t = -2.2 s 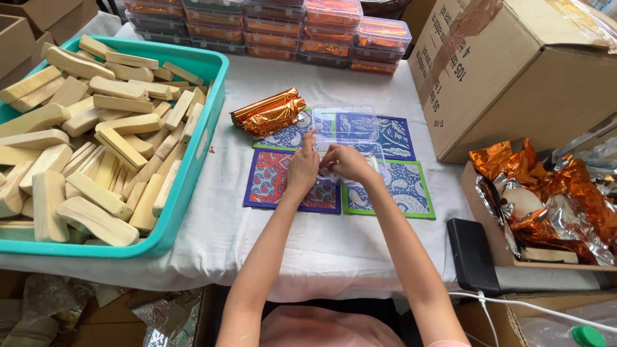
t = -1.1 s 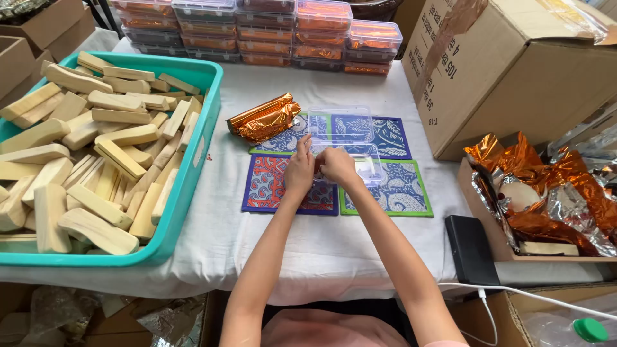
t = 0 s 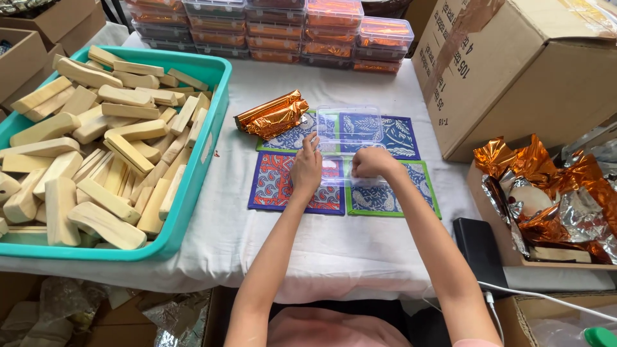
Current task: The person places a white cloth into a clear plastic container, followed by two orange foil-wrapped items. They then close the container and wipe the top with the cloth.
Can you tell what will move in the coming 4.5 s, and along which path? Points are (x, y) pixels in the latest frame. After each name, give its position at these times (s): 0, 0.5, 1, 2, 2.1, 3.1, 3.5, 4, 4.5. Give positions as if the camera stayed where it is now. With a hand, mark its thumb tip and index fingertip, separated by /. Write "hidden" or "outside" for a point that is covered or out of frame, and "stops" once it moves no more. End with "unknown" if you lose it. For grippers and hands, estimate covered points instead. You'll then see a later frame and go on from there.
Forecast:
white cloth: (351, 163) (342, 164) (332, 165) (329, 155) (329, 154) (326, 166) (331, 156) (295, 137) (231, 159)
left hand: (318, 150)/(312, 134) (318, 150)/(313, 135) (318, 150)/(313, 135) (317, 149)/(311, 134) (317, 149)/(311, 134) (315, 149)/(310, 133) (325, 143)/(317, 133) (284, 130)/(287, 128) (270, 141)/(269, 133)
right hand: (358, 172)/(355, 171) (334, 170)/(323, 171) (343, 158)/(335, 156) (330, 174)/(322, 171) (331, 171)/(322, 167) (328, 170)/(331, 167) (337, 156)/(334, 147) (339, 145)/(335, 141) (338, 145)/(334, 142)

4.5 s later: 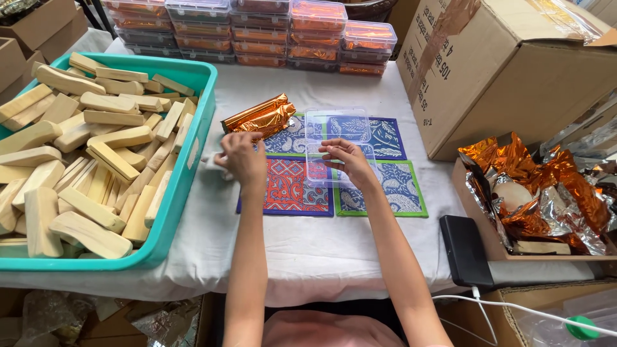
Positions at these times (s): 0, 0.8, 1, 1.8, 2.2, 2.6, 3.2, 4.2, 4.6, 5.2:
white cloth: (216, 163) (245, 156) stops
orange foil-wrapped item: (264, 120) (270, 119) (271, 119) (334, 120) (333, 129) (328, 127) (328, 137) (331, 144) (342, 149) (346, 149)
left hand: (259, 145)/(257, 136) (263, 129)/(260, 112) (265, 132)/(260, 114) (328, 131)/(318, 125) (332, 139)/(321, 132) (330, 138)/(315, 133) (301, 122)/(293, 120) (297, 130)/(300, 135) (344, 163)/(339, 132) (343, 164)/(344, 139)
right hand: (327, 147)/(323, 144) (329, 147)/(323, 144) (330, 147)/(324, 144) (346, 134)/(336, 133) (340, 141)/(337, 140) (328, 150)/(333, 132) (340, 149)/(337, 133) (349, 152)/(345, 138) (348, 155)/(344, 142) (361, 148)/(358, 142)

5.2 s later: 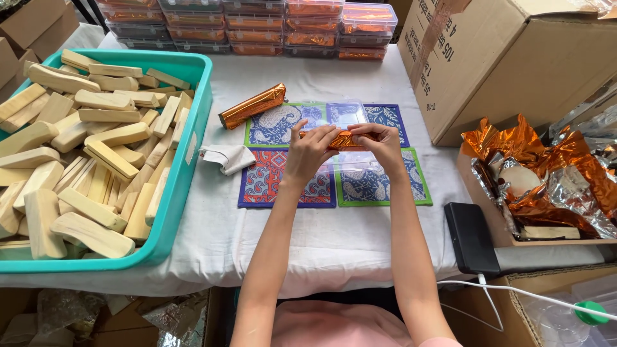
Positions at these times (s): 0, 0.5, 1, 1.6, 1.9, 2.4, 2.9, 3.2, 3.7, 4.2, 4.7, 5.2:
orange foil-wrapped item: (340, 140) (345, 141) (350, 134) (348, 150) (347, 156) (343, 156) (344, 157) (343, 158) (340, 157) stops
left hand: (338, 155)/(338, 129) (337, 156)/(339, 130) (339, 153)/(336, 125) (343, 162)/(339, 144) (344, 162)/(338, 151) (338, 153)/(328, 154) (337, 154)/(327, 151) (335, 154)/(324, 153) (339, 174)/(326, 151) (315, 152)/(316, 147) (308, 154)/(304, 154) (308, 159)/(298, 128)
right hand: (356, 138)/(353, 131) (357, 133)/(355, 127) (374, 117)/(381, 104) (358, 134)/(358, 131) (355, 140)/(355, 136) (348, 154)/(356, 151) (348, 146)/(356, 147) (346, 151)/(357, 150) (346, 146)/(354, 143) (360, 150)/(352, 142) stops

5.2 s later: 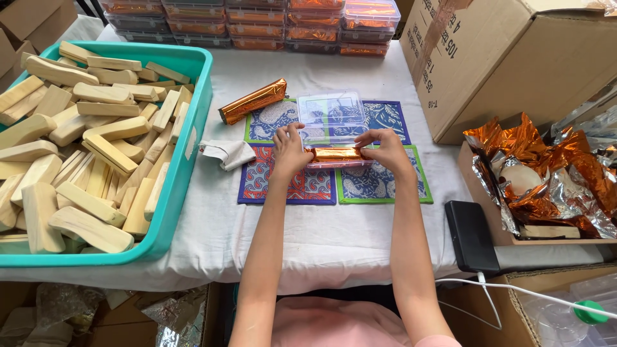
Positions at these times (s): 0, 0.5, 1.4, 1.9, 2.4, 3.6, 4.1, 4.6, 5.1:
orange foil-wrapped item: (254, 101) (254, 101) (254, 101) (254, 101) (255, 102) (345, 92) (352, 105) (356, 109) (360, 107)
left hand: (309, 157)/(299, 126) (311, 147)/(295, 122) (306, 133)/(290, 115) (279, 123)/(264, 112) (266, 111)/(259, 97) (341, 121)/(328, 105) (349, 131)/(335, 118) (353, 136)/(338, 116) (350, 135)/(340, 115)
right hand: (361, 151)/(357, 140) (367, 147)/(358, 138) (369, 127)/(369, 124) (370, 126)/(371, 123) (367, 123)/(367, 119) (358, 119)/(383, 100) (358, 120)/(356, 113) stops

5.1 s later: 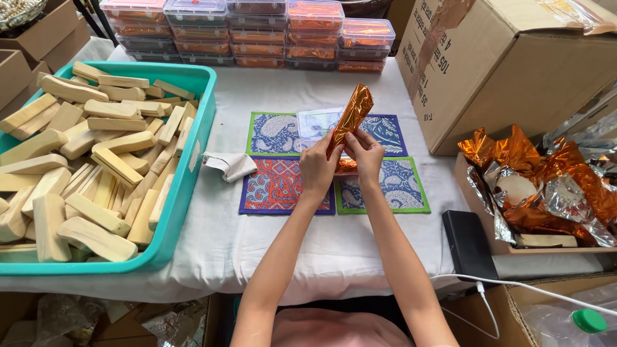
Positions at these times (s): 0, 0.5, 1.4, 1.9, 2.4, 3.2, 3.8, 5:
orange foil-wrapped item: (351, 120) (355, 118) (332, 142) (333, 148) stops
left hand: (343, 146)/(333, 128) (348, 147)/(337, 126) (328, 154)/(322, 123) (327, 158)/(323, 136) (323, 151)/(313, 146) (320, 154)/(311, 149) (315, 149)/(307, 142) (306, 152)/(303, 149)
right hand: (349, 133)/(352, 127) (348, 131)/(358, 120) (346, 153)/(339, 135) (345, 157)/(339, 139) (346, 148)/(347, 141) (346, 151)/(347, 145) (352, 148)/(352, 140) (360, 151)/(358, 146)

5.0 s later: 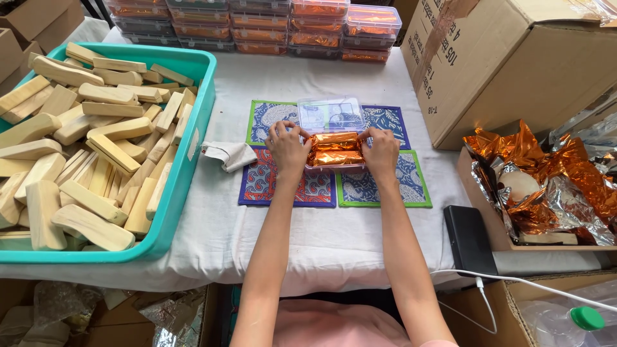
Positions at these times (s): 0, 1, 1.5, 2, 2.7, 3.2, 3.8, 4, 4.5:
left hand: (308, 142)/(305, 138) (312, 133)/(303, 144) (297, 128)/(289, 119) (298, 120)/(295, 116) (295, 115)/(304, 115) (298, 119)/(311, 115) (309, 129)/(312, 118) (310, 133)/(312, 118) (310, 145)/(313, 121)
right hand: (363, 142)/(361, 137) (359, 135)/(363, 139) (374, 132)/(372, 119) (385, 128)/(377, 117) (395, 120)/(376, 122) (393, 120)/(373, 121) (374, 128)/(370, 122) (374, 131)/(372, 122) (370, 136)/(371, 123)

